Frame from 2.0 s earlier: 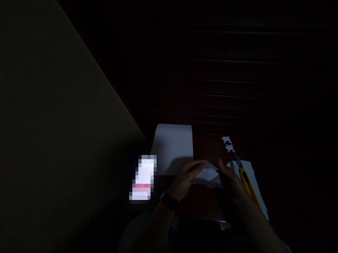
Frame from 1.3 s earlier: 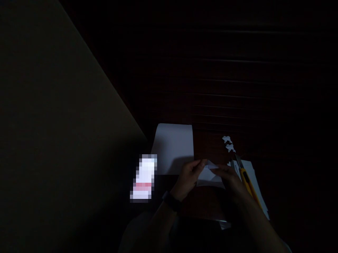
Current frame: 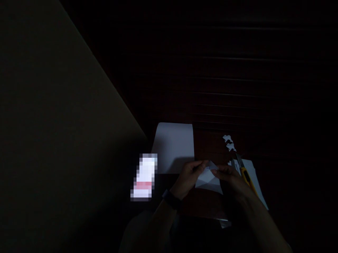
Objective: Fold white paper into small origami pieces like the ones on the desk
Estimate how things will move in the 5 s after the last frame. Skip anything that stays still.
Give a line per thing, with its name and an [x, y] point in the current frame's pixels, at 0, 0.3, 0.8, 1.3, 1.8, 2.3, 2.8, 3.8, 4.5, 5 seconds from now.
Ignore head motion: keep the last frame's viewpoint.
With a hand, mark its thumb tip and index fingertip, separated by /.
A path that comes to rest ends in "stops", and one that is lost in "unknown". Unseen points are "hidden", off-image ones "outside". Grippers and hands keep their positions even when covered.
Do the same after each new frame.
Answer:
creased white origami paper: [209, 178] [209, 178] [208, 179] [209, 179] [208, 181] [206, 185] [206, 192] [206, 212] [213, 208] [208, 181]
left hand: [207, 164]/[212, 163] [207, 164]/[212, 163] [207, 165]/[212, 163] [207, 165]/[210, 162] [206, 165]/[209, 161] [208, 164]/[211, 164] [210, 169]/[211, 169] [208, 187]/[206, 180] [215, 197]/[210, 196] [207, 171]/[204, 176]
right hand: [214, 171]/[212, 172] [214, 171]/[213, 172] [213, 172]/[212, 170] [213, 172]/[212, 171] [211, 173]/[210, 172] [211, 175]/[209, 176] [211, 183]/[210, 183] [207, 196]/[208, 194] [211, 186]/[212, 187] [213, 163]/[209, 170]

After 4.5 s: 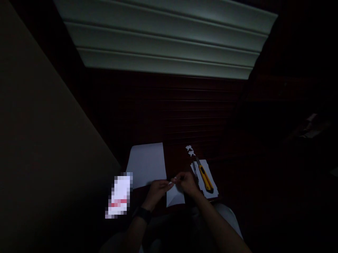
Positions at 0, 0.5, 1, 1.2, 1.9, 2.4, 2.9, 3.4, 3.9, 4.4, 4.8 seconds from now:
creased white origami paper: [175, 194] [170, 176] [165, 174] [168, 174] [169, 173] [170, 173] [171, 170] [172, 172] [168, 163] [168, 164] [170, 167]
left hand: [174, 183]/[173, 187] [167, 169]/[167, 174] [164, 164]/[164, 171] [167, 164]/[168, 167] [169, 163]/[170, 165] [168, 161]/[169, 164] [168, 162]/[168, 164] [167, 161]/[168, 164] [163, 157]/[166, 160] [164, 159]/[166, 162] [165, 159]/[167, 162]
right hand: [173, 180]/[174, 181] [172, 164]/[171, 170] [166, 166]/[167, 169] [167, 168]/[170, 172] [168, 167]/[169, 171] [170, 165]/[173, 171] [173, 160]/[173, 165] [173, 162]/[172, 165] [168, 167]/[166, 159] [167, 168]/[165, 160] [169, 165]/[165, 162]

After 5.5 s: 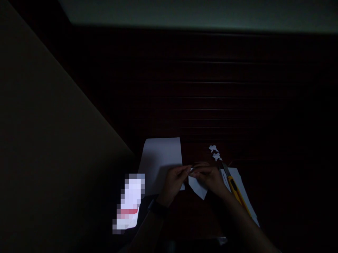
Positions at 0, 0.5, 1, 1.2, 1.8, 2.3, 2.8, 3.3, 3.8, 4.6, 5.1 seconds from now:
creased white origami paper: [198, 184] [197, 182] [198, 181] [198, 179] [198, 184] [198, 180] [192, 180] [189, 184] [190, 188] [193, 185] [183, 184]
left hand: [190, 170]/[193, 166] [195, 173]/[195, 170] [195, 176]/[195, 177] [192, 176]/[195, 178] [191, 176]/[194, 178] [196, 179]/[194, 163] [189, 169]/[191, 167] [189, 169]/[192, 171] [191, 172]/[193, 173] [192, 172]/[193, 166] [189, 171]/[190, 167]
right hand: [193, 173]/[192, 172] [195, 173]/[195, 171] [194, 177]/[193, 177] [194, 177]/[193, 177] [197, 177]/[197, 169] [200, 168]/[198, 164] [199, 174]/[195, 166] [198, 176]/[194, 170] [196, 181]/[193, 176] [197, 172]/[196, 173] [198, 175]/[197, 175]

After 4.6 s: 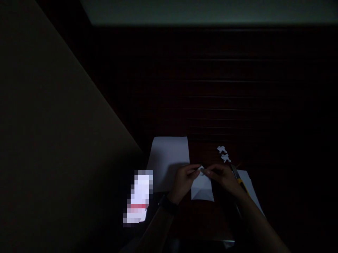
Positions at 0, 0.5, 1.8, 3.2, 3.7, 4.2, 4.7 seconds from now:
creased white origami paper: [202, 185] [191, 183] [208, 183] [205, 185] [206, 186] [204, 185] [203, 184]
left hand: [201, 171]/[202, 166] [198, 170]/[199, 166] [196, 173]/[203, 164] [200, 172]/[202, 174] [203, 174]/[202, 175] [200, 171]/[197, 174] [200, 169]/[195, 170]
right hand: [206, 172]/[205, 172] [207, 175]/[207, 175] [204, 174]/[202, 165] [203, 174]/[203, 173] stops

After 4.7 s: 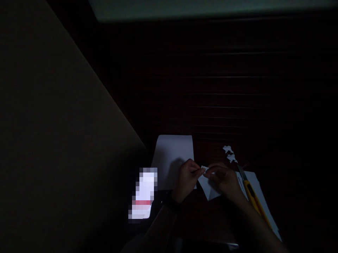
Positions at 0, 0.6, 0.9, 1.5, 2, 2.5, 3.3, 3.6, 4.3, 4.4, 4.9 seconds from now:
creased white origami paper: [209, 184] [209, 184] [208, 183] [209, 181] [211, 187] [208, 184] [210, 180] [209, 177] [208, 170] [209, 169] [211, 167]
left hand: [205, 169]/[200, 170] [206, 171]/[206, 167] [205, 174]/[204, 167] [204, 171]/[204, 167] [204, 168]/[204, 176] [204, 168]/[204, 176] [205, 170]/[206, 173] [204, 169]/[206, 173] [204, 168]/[207, 171] [204, 168]/[207, 171] [204, 166]/[206, 168]
right hand: [207, 174]/[207, 174] [209, 171]/[209, 165] [209, 172]/[209, 164] [207, 173]/[202, 168] [205, 182]/[201, 177] [205, 183]/[201, 174] [205, 180]/[202, 178] [206, 180]/[203, 181] [208, 170]/[208, 172] [208, 170]/[208, 171] [208, 170]/[207, 169]

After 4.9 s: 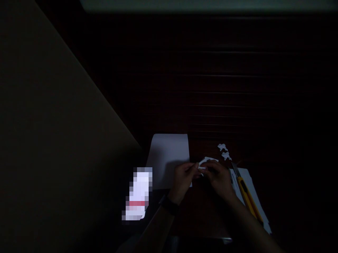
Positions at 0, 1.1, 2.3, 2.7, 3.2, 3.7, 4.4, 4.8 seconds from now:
creased white origami paper: [206, 165] [205, 169] [206, 180] [205, 182] [204, 187] [206, 187] [208, 192] [203, 188]
left hand: [200, 165]/[201, 167] [201, 169]/[203, 172] [205, 171]/[208, 169] [206, 172]/[210, 168] [202, 170]/[203, 171] [203, 170]/[204, 176] [206, 171]/[204, 180] [203, 172]/[200, 180]
right hand: [203, 169]/[202, 167] [205, 171]/[212, 166] [207, 169]/[207, 172] [208, 169]/[208, 170] [205, 173]/[204, 173] [206, 170]/[207, 174] [207, 167]/[209, 176] [209, 170]/[206, 161]

